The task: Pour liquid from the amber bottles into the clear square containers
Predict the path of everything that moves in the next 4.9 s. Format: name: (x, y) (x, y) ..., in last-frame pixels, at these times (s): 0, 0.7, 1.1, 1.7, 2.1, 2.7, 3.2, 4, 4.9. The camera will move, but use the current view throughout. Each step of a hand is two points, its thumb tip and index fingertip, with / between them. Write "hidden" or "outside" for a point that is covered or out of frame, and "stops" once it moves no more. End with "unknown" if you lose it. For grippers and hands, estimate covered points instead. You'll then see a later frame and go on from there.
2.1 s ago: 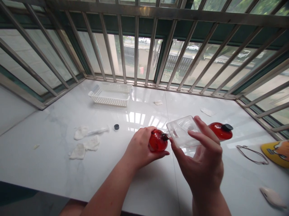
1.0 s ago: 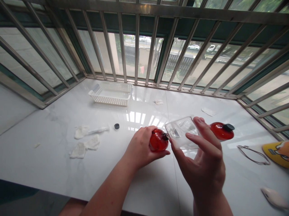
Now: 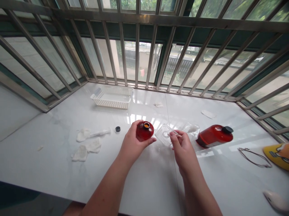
amber bottle: (144, 133) (143, 134) (143, 134) (143, 134) (145, 136) (149, 151) (150, 151) (150, 150) (137, 127)
large clear square container: (165, 136) (159, 144) (160, 142) (160, 142) hidden hidden hidden hidden (161, 147)
black bottle cap: (118, 129) (119, 130) (129, 123) (169, 148) (163, 143) (154, 148) (153, 146) (152, 146) (137, 119)
left hand: (156, 138)/(144, 123) (119, 131)/(122, 129) (130, 124)/(129, 123) (159, 150)/(148, 127) (152, 145)/(149, 128) (150, 164)/(158, 142) (153, 167)/(156, 140) (154, 169)/(154, 128) (134, 137)/(127, 118)
right hand: (171, 132)/(173, 132) (165, 136)/(164, 141) (164, 141)/(169, 133) (163, 150)/(164, 141) (158, 147)/(159, 136) (152, 152)/(149, 141) (159, 154)/(163, 151) (170, 144)/(166, 146) (160, 144)/(164, 138)

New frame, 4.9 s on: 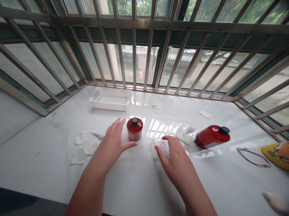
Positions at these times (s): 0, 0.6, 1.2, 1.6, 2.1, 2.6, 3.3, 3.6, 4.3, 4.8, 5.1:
large clear square container: (159, 149) (154, 153) (154, 153) (154, 152) (154, 151) (154, 150) (154, 150) (154, 150) (158, 149) (162, 149) (162, 149)
white pump dispenser top: (97, 134) (103, 130) (165, 144) (167, 145) (157, 146) (156, 148) (156, 147) (156, 147) (162, 146) (166, 143) (166, 143)
left hand: (132, 140)/(125, 120) (104, 132)/(105, 128) (156, 159)/(154, 134) (154, 160)/(153, 138) (154, 161)/(151, 132) (156, 161)/(151, 132) (155, 161)/(152, 133) (154, 160)/(152, 133) (158, 169)/(154, 138) (135, 133)/(129, 117) (143, 138)/(136, 122)
right hand: (158, 146)/(162, 140) (154, 148)/(157, 139) (164, 148)/(166, 142) (168, 148)/(168, 144) (156, 149)/(155, 141) (159, 154)/(165, 137) (157, 160)/(161, 137) (156, 157)/(159, 138) (163, 150)/(163, 140) (166, 148)/(167, 138) (165, 148)/(166, 138)

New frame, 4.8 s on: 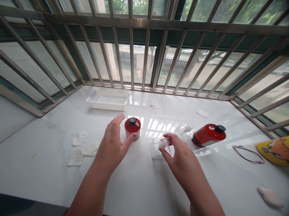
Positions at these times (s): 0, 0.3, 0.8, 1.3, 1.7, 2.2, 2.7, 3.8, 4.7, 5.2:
amber bottle: (133, 129) (136, 132) (152, 146) (186, 159) (185, 163) (185, 163) (185, 163) (178, 164) (181, 125) (181, 125)
amber bottle: (209, 135) (209, 135) (209, 135) (209, 135) (209, 135) (209, 135) (209, 135) (209, 135) (149, 133) (159, 146)
large clear square container: (160, 149) (160, 149) (177, 155) (212, 167) stops
small clear square container: (183, 133) (183, 133) (183, 133) (183, 133) (183, 133) (178, 135) (148, 134) (122, 128) (123, 131) (123, 131)
black bottle cap: (132, 121) (137, 124) (154, 140) (194, 156) (188, 117) stops
black bottle cap: (220, 128) (220, 128) (220, 128) (220, 128) (220, 128) (220, 128) (220, 128) (220, 128) (151, 125) (162, 140)
white pump dispenser top: (163, 143) (164, 142) (183, 150) (193, 149) (203, 148) (220, 145) stops
white pump dispenser top: (187, 128) (187, 128) (187, 128) (187, 128) (187, 128) (181, 128) (149, 131) (122, 123) stops
left hand: (133, 133)/(126, 117) (141, 138)/(134, 122) (153, 157)/(154, 134) (175, 169)/(181, 145) (177, 168)/(177, 147) (167, 152)/(164, 136) (150, 141)/(145, 122) (123, 128)/(111, 114) (156, 139)/(149, 121) (166, 160)/(161, 130)
right hand: (164, 147)/(164, 138) (163, 147)/(164, 137) (181, 153)/(180, 145) (205, 144)/(210, 141) (202, 134)/(195, 129) (183, 127)/(181, 124) (186, 117)/(191, 109) (186, 171)/(176, 151) (195, 137)/(203, 128) (160, 141)/(161, 142)

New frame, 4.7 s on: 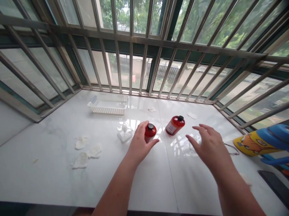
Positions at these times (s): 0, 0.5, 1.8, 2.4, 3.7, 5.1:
amber bottle: (150, 133) (158, 145) (155, 142) (157, 144) (154, 144) (156, 142)
small clear square container: (125, 134) (125, 134) (125, 134) (125, 134) (124, 131) (133, 134)
black bottle cap: (150, 127) (161, 139) (158, 136) (162, 140) (166, 142) hidden
white pump dispenser top: (124, 128) (124, 128) (124, 128) (124, 128) (122, 128) (133, 131)
left hand: (156, 138)/(150, 123) (165, 155)/(160, 130) (162, 150)/(154, 126) (165, 153)/(156, 128) (126, 128)/(120, 122) (140, 136)/(132, 127)
right hand: (187, 135)/(192, 127) (160, 139)/(161, 139) (157, 138)/(159, 133) (158, 141)/(159, 132) (162, 141)/(163, 142) (149, 145)/(155, 130)

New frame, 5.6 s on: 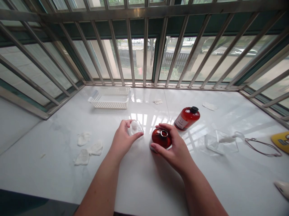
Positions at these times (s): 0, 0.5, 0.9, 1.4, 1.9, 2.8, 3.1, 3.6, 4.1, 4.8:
amber bottle: (161, 139) (161, 139) (161, 139) (160, 139) (160, 140) (160, 138) (159, 137) (157, 134) (158, 133) (164, 130)
white pump dispenser top: (134, 125) (133, 124) (135, 126) (105, 128) (97, 137) (90, 139) stops
left hand: (142, 132)/(133, 124) (138, 124)/(137, 122) (139, 128)/(138, 122) (107, 128)/(110, 124) (95, 140)/(98, 134) (141, 139)/(132, 126) (141, 138)/(132, 126) (141, 139)/(132, 126) (141, 139)/(131, 127) (142, 134)/(131, 121)
right hand: (152, 143)/(159, 126) (152, 143)/(159, 126) (152, 143)/(159, 126) (152, 143)/(158, 127) (153, 143)/(158, 127) (154, 146)/(161, 129) (166, 142)/(169, 121) (155, 142)/(165, 128) (149, 139)/(164, 128) (158, 135)/(168, 123)

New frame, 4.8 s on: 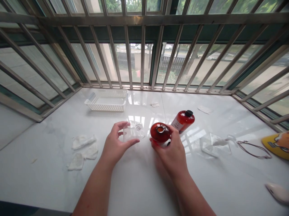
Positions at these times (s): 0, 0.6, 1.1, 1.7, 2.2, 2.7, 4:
amber bottle: (160, 134) (160, 132) (160, 133) (161, 133) (161, 133) (162, 133) (167, 132)
small clear square container: (133, 132) (139, 140) (139, 143) (139, 145) (139, 146) stops
left hand: (139, 138)/(127, 125) (142, 149)/(134, 129) (143, 148)/(137, 131) (141, 146)/(138, 132) (141, 144)/(140, 133) stops
right hand: (154, 139)/(164, 126) (160, 137)/(164, 123) (163, 137)/(162, 124) (164, 136)/(162, 125) (166, 137)/(162, 125) (166, 136)/(161, 126) (168, 136)/(161, 127)

